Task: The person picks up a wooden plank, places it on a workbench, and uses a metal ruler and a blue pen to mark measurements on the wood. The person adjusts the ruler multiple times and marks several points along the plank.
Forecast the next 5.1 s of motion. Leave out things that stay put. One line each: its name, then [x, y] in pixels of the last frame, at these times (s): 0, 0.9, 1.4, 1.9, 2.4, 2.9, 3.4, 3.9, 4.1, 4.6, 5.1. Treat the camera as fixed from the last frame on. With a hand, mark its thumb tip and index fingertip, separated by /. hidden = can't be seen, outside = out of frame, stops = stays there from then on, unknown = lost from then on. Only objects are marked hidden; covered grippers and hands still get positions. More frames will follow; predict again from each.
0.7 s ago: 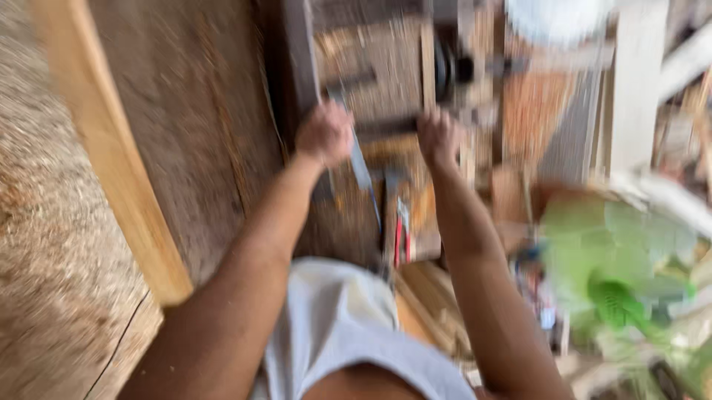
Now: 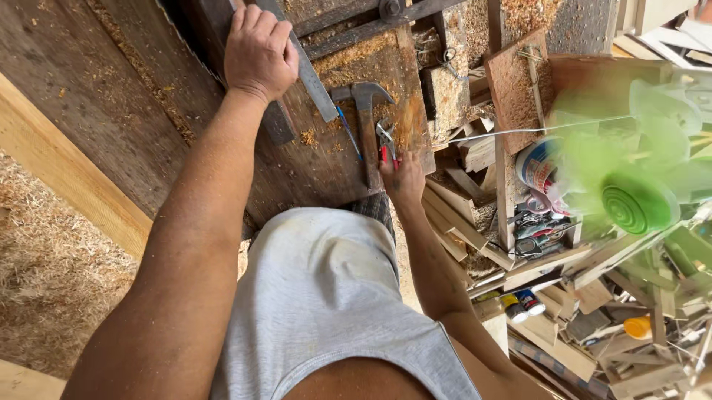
red-handled pliers: [387, 148] [394, 108] [424, 134] [414, 58] [392, 47] [421, 35] [390, 46] [413, 36] [398, 39] outside outside
claw hammer with wooden handle: [367, 128] [358, 135] [345, 148] stops
right hand: [383, 166]/[399, 163] [381, 110]/[389, 121] [408, 138]/[402, 133] [398, 69]/[401, 72] [373, 56]/[373, 69] [414, 59]/[420, 65] [370, 70]/[369, 84] [400, 66]/[406, 67] [386, 67]/[392, 73] outside outside

